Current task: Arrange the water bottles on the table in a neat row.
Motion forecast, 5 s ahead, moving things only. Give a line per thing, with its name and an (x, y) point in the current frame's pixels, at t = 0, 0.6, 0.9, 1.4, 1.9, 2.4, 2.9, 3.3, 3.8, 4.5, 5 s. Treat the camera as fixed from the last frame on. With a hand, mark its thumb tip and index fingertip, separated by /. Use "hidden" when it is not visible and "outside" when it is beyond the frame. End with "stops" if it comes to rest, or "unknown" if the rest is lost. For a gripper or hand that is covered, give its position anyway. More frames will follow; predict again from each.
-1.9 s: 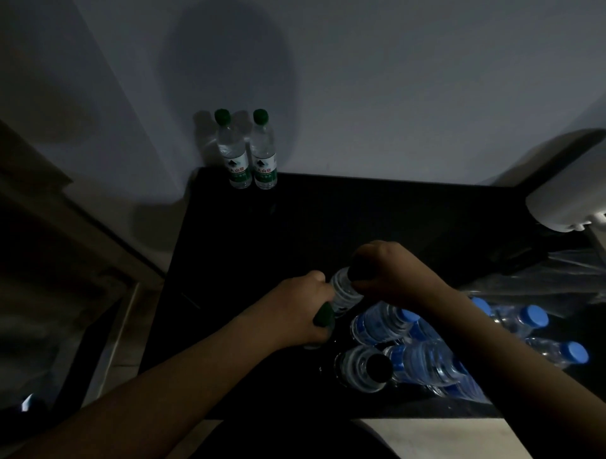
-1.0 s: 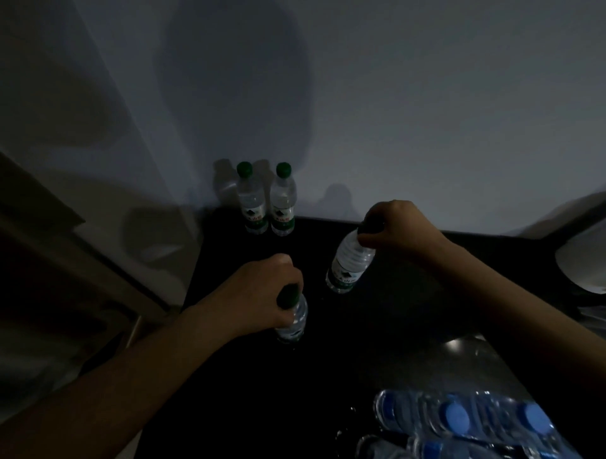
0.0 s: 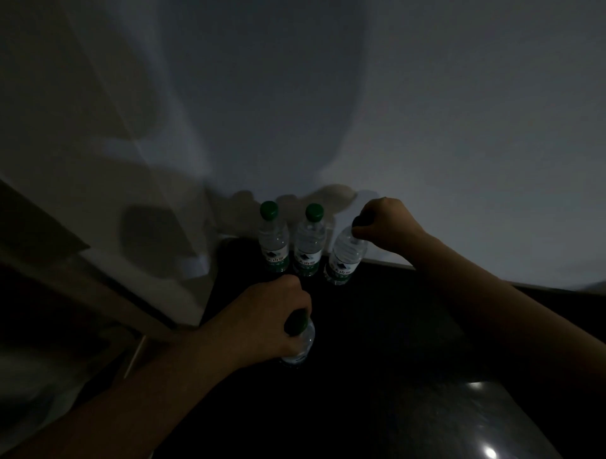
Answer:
green-capped water bottle: (347, 253) (345, 252) (338, 240) stops
green-capped water bottle: (299, 339) (299, 334) (308, 331) (370, 294) (400, 265) (391, 258) (393, 261) stops
left hand: (304, 337)/(306, 320) (303, 330)/(307, 314) (316, 329)/(320, 309) (378, 286)/(383, 273) (407, 252)/(415, 241) (400, 244)/(407, 234) (405, 242)/(415, 233) (415, 267)/(419, 251) (444, 444)/(454, 397) outside outside
right hand: (353, 228)/(362, 223) (355, 227)/(363, 223) (372, 250)/(379, 228) (434, 328)/(435, 314) (451, 329)/(449, 316) (438, 326)/(434, 311) (444, 329)/(442, 314) (475, 367)/(470, 343) outside outside outside

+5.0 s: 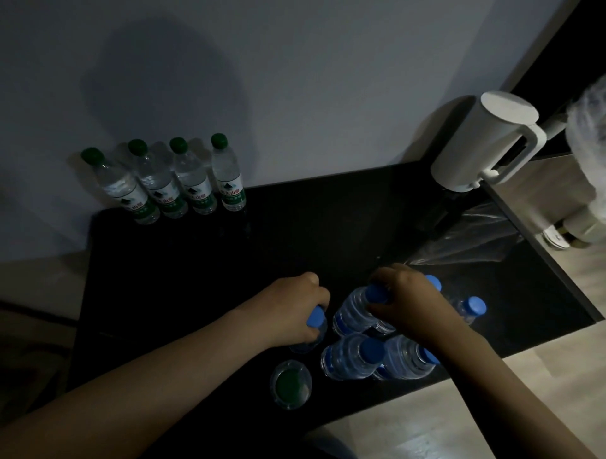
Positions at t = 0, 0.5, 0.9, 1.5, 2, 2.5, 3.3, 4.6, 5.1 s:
green-capped water bottle: (291, 384) (291, 384) (291, 384) (291, 384) (291, 384) (291, 384) (291, 384) (301, 382) (256, 358)
blue-capped water bottle: (312, 328) (305, 328) (284, 299) (245, 264) (225, 244) (236, 251) (301, 299) (297, 294) (297, 294)
blue-capped water bottle: (358, 310) (357, 310) (349, 290) (314, 228) (282, 192) (293, 193) (351, 245) (369, 288) (365, 278)
left hand: (322, 329)/(325, 311) (311, 328)/(314, 313) (280, 294)/(286, 279) (232, 245)/(238, 231) (209, 215)/(213, 203) (220, 225)/(224, 212) (303, 289)/(309, 270) (302, 404)/(306, 370) (256, 364)/(263, 345)
right hand: (366, 300)/(366, 280) (367, 298)/(368, 283) (351, 265)/(364, 257) (302, 187)/(320, 183) (267, 147)/(289, 144) (280, 157)/(292, 148) (347, 210)/(359, 198) (374, 272)/(387, 253) (366, 255)/(378, 239)

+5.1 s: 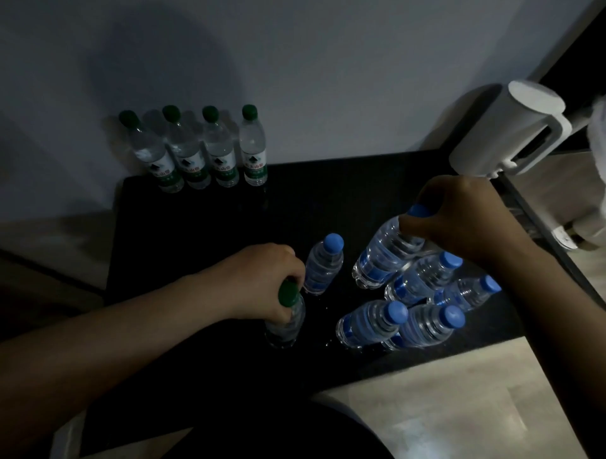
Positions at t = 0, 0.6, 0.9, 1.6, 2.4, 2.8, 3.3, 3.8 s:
green-capped water bottle: (285, 315) (270, 195) (285, 167) (296, 129) (283, 134) (283, 136) stops
blue-capped water bottle: (388, 251) (376, 211) (371, 186) (354, 163) (340, 164) (341, 165) (339, 165) (322, 149)
left hand: (293, 313)/(299, 296) (277, 179)/(265, 167) (288, 154)/(283, 143) (302, 114)/(289, 97) (290, 113)/(274, 106) (293, 117)/(280, 108) (293, 121)/(283, 114) (293, 122)/(284, 115)
right hand: (400, 220)/(413, 206) (384, 178)/(396, 166) (380, 155)/(388, 142) (356, 138)/(366, 127) (342, 139)/(350, 131) (341, 142)/(349, 131) (340, 141)/(347, 131) (321, 124)/(328, 116)

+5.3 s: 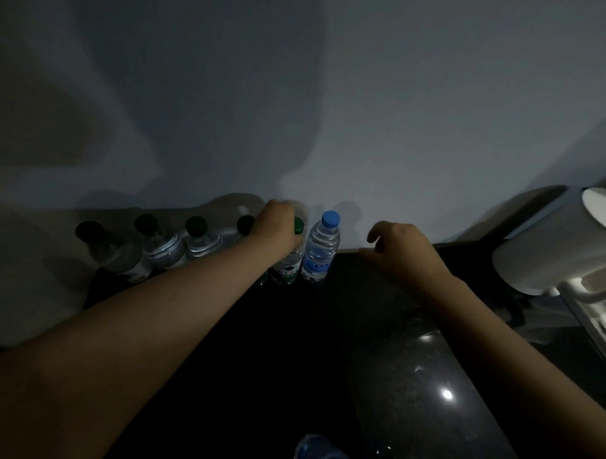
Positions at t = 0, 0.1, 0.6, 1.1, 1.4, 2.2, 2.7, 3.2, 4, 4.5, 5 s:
blue-capped water bottle: (317, 448) (317, 448) (317, 448) (339, 442) (333, 451) (306, 386) (343, 293) (352, 255) (352, 249) stops
blue-capped water bottle: hidden hidden outside outside outside outside (423, 341) (416, 293) (406, 277) (403, 254) (391, 243)
left hand: (300, 235)/(287, 218) (303, 242)/(287, 215) (331, 439)/(324, 381) outside outside (320, 419)/(327, 400) (364, 290)/(372, 278) (373, 243)/(379, 233) (369, 231)/(373, 223) stops
right hand: (359, 248)/(368, 236) (368, 267)/(376, 256) outside/(410, 436) outside outside outside/(450, 452) (438, 324)/(440, 305) (427, 275)/(427, 259) (416, 257)/(417, 242) (415, 230)/(411, 215) (396, 210)/(410, 209)

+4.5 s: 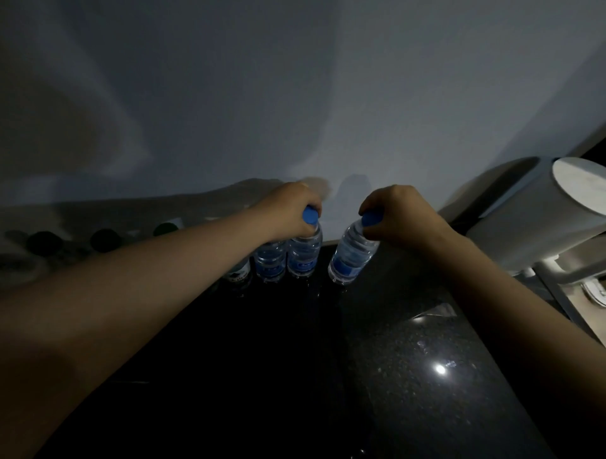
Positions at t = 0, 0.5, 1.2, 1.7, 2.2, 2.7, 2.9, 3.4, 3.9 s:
blue-capped water bottle: (355, 251) (344, 239) stops
blue-capped water bottle: outside outside outside outside outside outside outside outside (390, 384)
left hand: (312, 227)/(317, 218) (314, 228)/(319, 215) (313, 230)/(319, 213) (324, 247)/(329, 219) outside outside outside outside (422, 396)/(437, 376)
right hand: (364, 224)/(360, 206) (345, 202)/(361, 199) (347, 207)/(362, 202) (401, 272)/(409, 247) outside outside outside outside outside

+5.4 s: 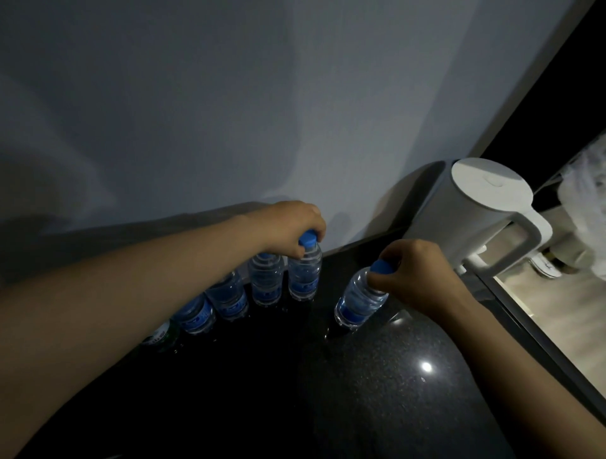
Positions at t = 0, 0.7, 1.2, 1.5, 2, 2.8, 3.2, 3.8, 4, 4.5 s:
blue-capped water bottle: (364, 295) (353, 260) (375, 320) (375, 320) (378, 320) (367, 341) (393, 307) (361, 296) (361, 290) (338, 252)
left hand: (302, 250)/(319, 241) (309, 247)/(320, 237) (309, 247)/(320, 238) (313, 246)/(324, 238) (350, 281)/(360, 266) (342, 333)/(357, 310) (368, 321)/(372, 289) (360, 314)/(354, 288) (347, 318)/(343, 294) (320, 327)/(315, 303)
right hand: (366, 276)/(375, 261) (355, 235)/(364, 224) (354, 251)/(364, 234) (387, 309)/(397, 284) (407, 375)/(411, 346) (389, 382)/(395, 374) (426, 313)/(424, 292) (365, 271)/(369, 253) (367, 264)/(366, 243) (345, 231)/(340, 212)

